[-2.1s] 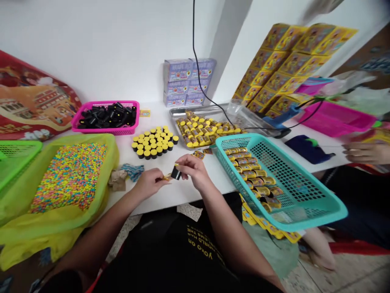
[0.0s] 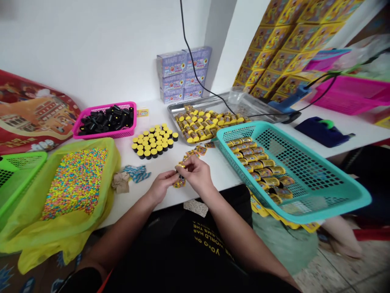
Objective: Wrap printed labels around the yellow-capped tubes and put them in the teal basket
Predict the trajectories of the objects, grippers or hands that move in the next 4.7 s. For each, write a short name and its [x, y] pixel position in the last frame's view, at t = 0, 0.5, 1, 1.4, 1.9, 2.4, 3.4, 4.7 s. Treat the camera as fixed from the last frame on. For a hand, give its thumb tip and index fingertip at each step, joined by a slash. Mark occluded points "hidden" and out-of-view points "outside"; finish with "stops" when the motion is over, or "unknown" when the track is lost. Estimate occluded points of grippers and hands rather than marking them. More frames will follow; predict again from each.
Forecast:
yellow-capped black tube: [180, 171] [180, 173] [181, 171] [183, 175] [181, 174] [182, 173] [188, 181] [193, 184]
right hand: [177, 166]/[184, 167] [175, 168]/[184, 169] [176, 166]/[184, 169] [177, 167]/[186, 170] [176, 168]/[185, 169] [181, 167]/[188, 169] [184, 189]/[181, 182] [189, 182]/[190, 173]

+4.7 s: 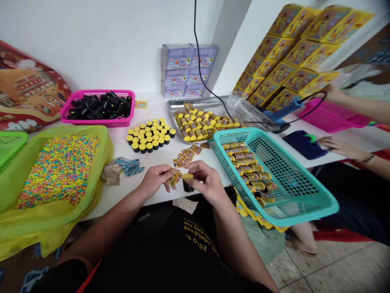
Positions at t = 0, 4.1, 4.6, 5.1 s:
yellow-capped black tube: [188, 181] [182, 167] [189, 162] [177, 162]
yellow printed label sleeve: [175, 178] hidden hidden [177, 159]
right hand: [184, 180]/[185, 170] [175, 169]/[181, 165] [180, 163]/[187, 158] [174, 165]/[177, 157]

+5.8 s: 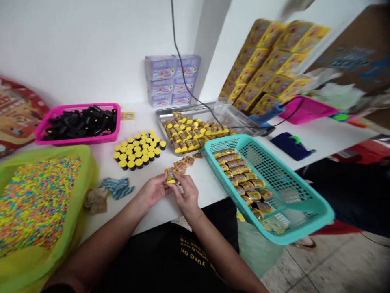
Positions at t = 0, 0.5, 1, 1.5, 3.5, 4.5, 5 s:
pile of printed labels: [183, 164] [183, 164] [183, 164] [183, 164] [183, 164] [182, 163] [174, 168]
left hand: [168, 173]/[171, 171] [167, 171]/[169, 173] [168, 173]/[171, 177] [171, 176]/[174, 180] [147, 185]/[142, 186] [202, 168]/[201, 166] [187, 181]/[186, 170]
right hand: [171, 184]/[172, 173] [170, 184]/[169, 174] [171, 185]/[170, 177] [173, 184]/[170, 178] [198, 227]/[193, 225] [194, 185]/[192, 188] [198, 187]/[194, 185]

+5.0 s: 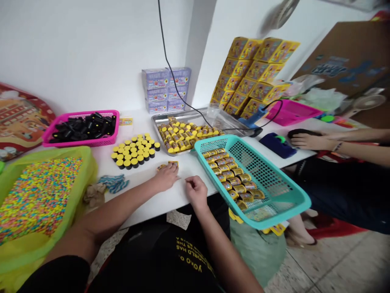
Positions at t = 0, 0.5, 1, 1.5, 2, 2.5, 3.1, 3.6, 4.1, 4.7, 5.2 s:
yellow-capped black tube: [157, 146] [157, 146] [157, 146] [157, 146] [157, 146] [157, 146] [156, 152] [156, 168] [153, 166] [155, 180] [160, 181]
yellow printed label sleeve: hidden [169, 170] [167, 170] [168, 171] [169, 170] [151, 169] [144, 170] [149, 174] [148, 174] [148, 179] [153, 181]
pile of printed labels: [168, 167] [159, 178] [158, 179] [151, 185] [151, 185] [151, 185] [151, 185] [151, 185] [151, 185] [151, 185] hidden
left hand: [180, 178]/[179, 169] [158, 171]/[159, 173] [157, 171]/[157, 170] [152, 173]/[152, 173] [116, 184]/[114, 184] [152, 171]/[150, 178] [147, 171]/[141, 176] [152, 176]/[151, 177] [152, 176]/[152, 177] [150, 173]/[150, 176] unknown
right hand: [189, 183]/[186, 182] [171, 171]/[174, 169] [165, 169]/[171, 173] [168, 168]/[171, 174] [171, 165]/[173, 170] [154, 165]/[156, 169] [153, 156]/[154, 152] [151, 166]/[155, 163] [150, 163]/[155, 161] [152, 175]/[152, 168] [154, 175]/[160, 177]

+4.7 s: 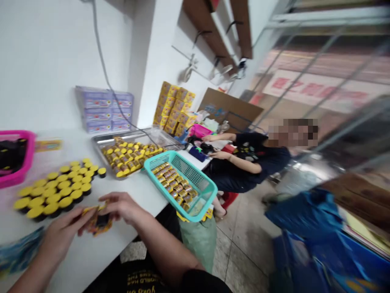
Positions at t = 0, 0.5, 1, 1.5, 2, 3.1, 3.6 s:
yellow-capped black tube: [102, 216] [110, 215] [114, 203] [111, 206] [113, 204] [103, 208] [103, 207]
yellow printed label sleeve: [93, 218] [99, 219] [106, 220] [107, 222] [102, 224] stops
right hand: [98, 213]/[98, 202] [101, 211]/[110, 210] [110, 200]/[111, 195] [107, 200]/[111, 198] [114, 199]/[115, 196] [102, 205]/[106, 202] [100, 206]/[107, 201]

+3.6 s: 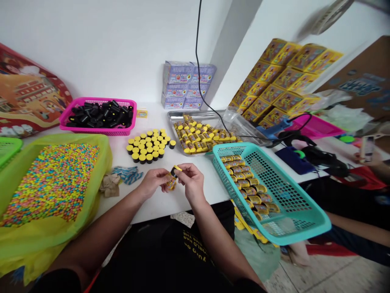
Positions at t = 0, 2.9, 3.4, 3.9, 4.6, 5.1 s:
yellow-capped black tube: [175, 172] hidden [164, 172] [163, 173] [167, 172] [168, 174]
yellow printed label sleeve: [171, 182] hidden [165, 169] [164, 169] [166, 169] [168, 171]

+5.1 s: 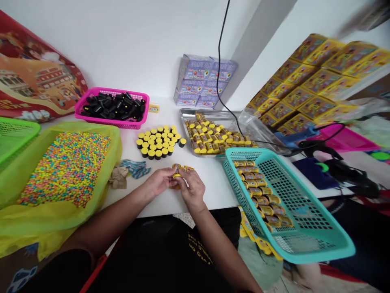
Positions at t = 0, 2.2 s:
yellow-capped black tube: [177, 173] [289, 221]
yellow printed label sleeve: [177, 169] [289, 221]
left hand: [177, 168]/[176, 170] [252, 270]/[252, 259]
right hand: [178, 177]/[176, 171] [284, 221]/[295, 216]

